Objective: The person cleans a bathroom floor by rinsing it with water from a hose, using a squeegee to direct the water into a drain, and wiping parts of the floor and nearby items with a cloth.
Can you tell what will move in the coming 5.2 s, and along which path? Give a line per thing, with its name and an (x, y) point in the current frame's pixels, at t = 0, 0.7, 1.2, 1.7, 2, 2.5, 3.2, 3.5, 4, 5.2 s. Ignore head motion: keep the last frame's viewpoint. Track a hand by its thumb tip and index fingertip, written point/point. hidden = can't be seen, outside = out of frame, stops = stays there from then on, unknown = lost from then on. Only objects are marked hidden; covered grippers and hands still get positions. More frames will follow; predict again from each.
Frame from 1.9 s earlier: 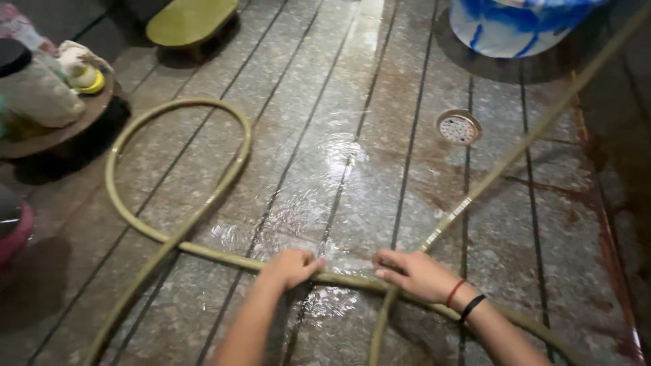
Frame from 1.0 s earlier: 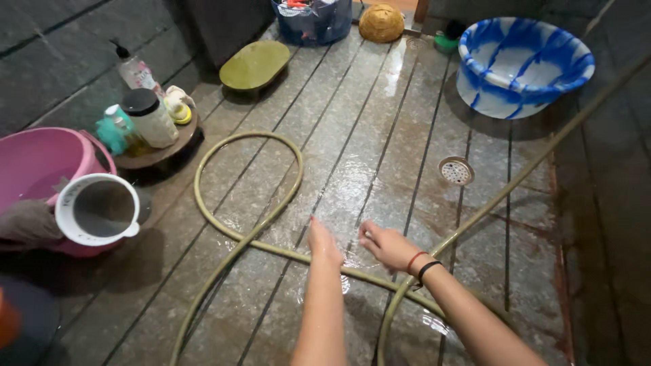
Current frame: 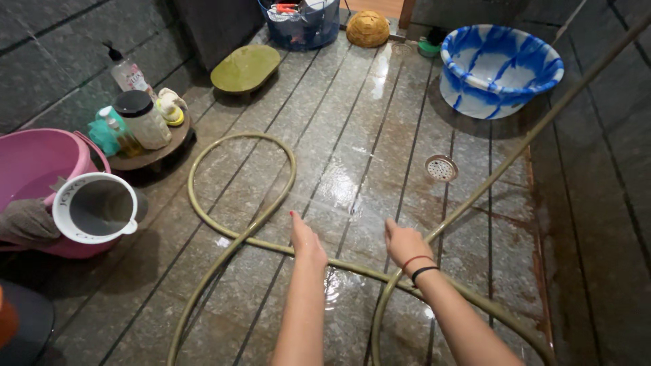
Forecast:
left hand: (291, 213)/(300, 221) (294, 213)/(302, 220) (294, 211)/(302, 217) (304, 208)/(309, 214) (307, 207)/(313, 212) (311, 206)/(318, 209) (317, 205)/(324, 211) (318, 213)/(322, 217) (342, 211)/(350, 214) (365, 207)/(373, 213)
right hand: (387, 232)/(391, 229) (390, 230)/(393, 227) (428, 225)/(434, 221) (506, 234)/(513, 233) (531, 234)/(539, 234) (462, 235)/(466, 229) (455, 242)/(456, 242) (460, 250)/(464, 246) (454, 259)/(454, 257) (519, 263)/(519, 262)

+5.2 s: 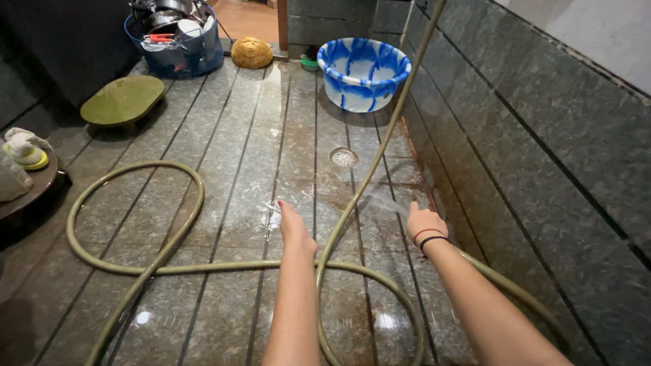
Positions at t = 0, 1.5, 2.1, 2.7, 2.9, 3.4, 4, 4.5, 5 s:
left hand: (282, 201)/(293, 207) (295, 190)/(305, 192) stops
right hand: (415, 211)/(416, 211) (473, 212)/(479, 209) (455, 218)/(463, 214) (447, 218)/(453, 218) (451, 219)/(456, 218) (455, 211)/(456, 210) (471, 217)/(473, 216) (473, 226)/(477, 224) (470, 231)/(472, 238)

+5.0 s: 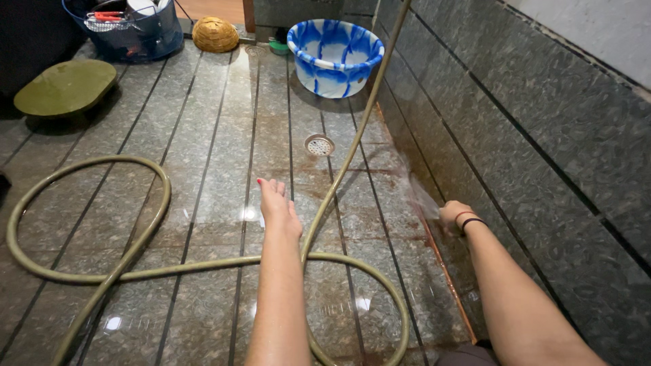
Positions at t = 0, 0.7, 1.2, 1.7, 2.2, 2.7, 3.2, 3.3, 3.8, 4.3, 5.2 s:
right hand: (443, 214)/(445, 221) (413, 206)/(414, 214) (442, 192)/(444, 195) (444, 182)/(448, 183) (443, 173)/(448, 174) (444, 168)/(447, 171) (441, 167)/(444, 168) (440, 169)/(442, 171) (436, 169)/(440, 169) (439, 167)/(444, 167) (418, 170)/(421, 172)

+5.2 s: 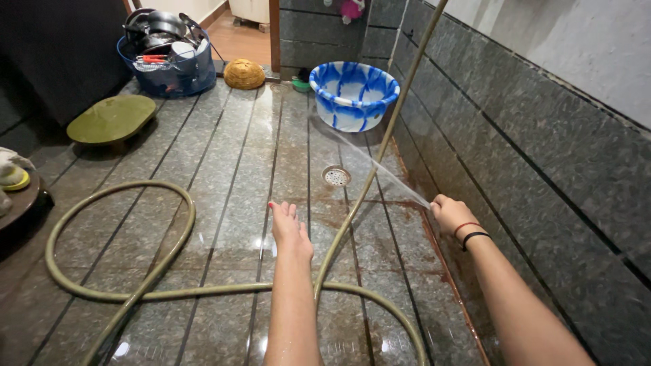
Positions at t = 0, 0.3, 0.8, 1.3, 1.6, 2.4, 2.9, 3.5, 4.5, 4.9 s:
left hand: (271, 203)/(285, 202) (269, 203)/(283, 201) (265, 206)/(279, 203) (257, 209)/(272, 206) (254, 211)/(270, 208) unknown
right hand: (433, 204)/(435, 206) (411, 207)/(412, 207) (390, 215)/(393, 217) (408, 193)/(413, 193) (406, 188)/(410, 188) (383, 186)/(386, 186) (369, 191)/(371, 191) (371, 193)/(374, 192) (338, 228)/(341, 224) (309, 247)/(313, 245)

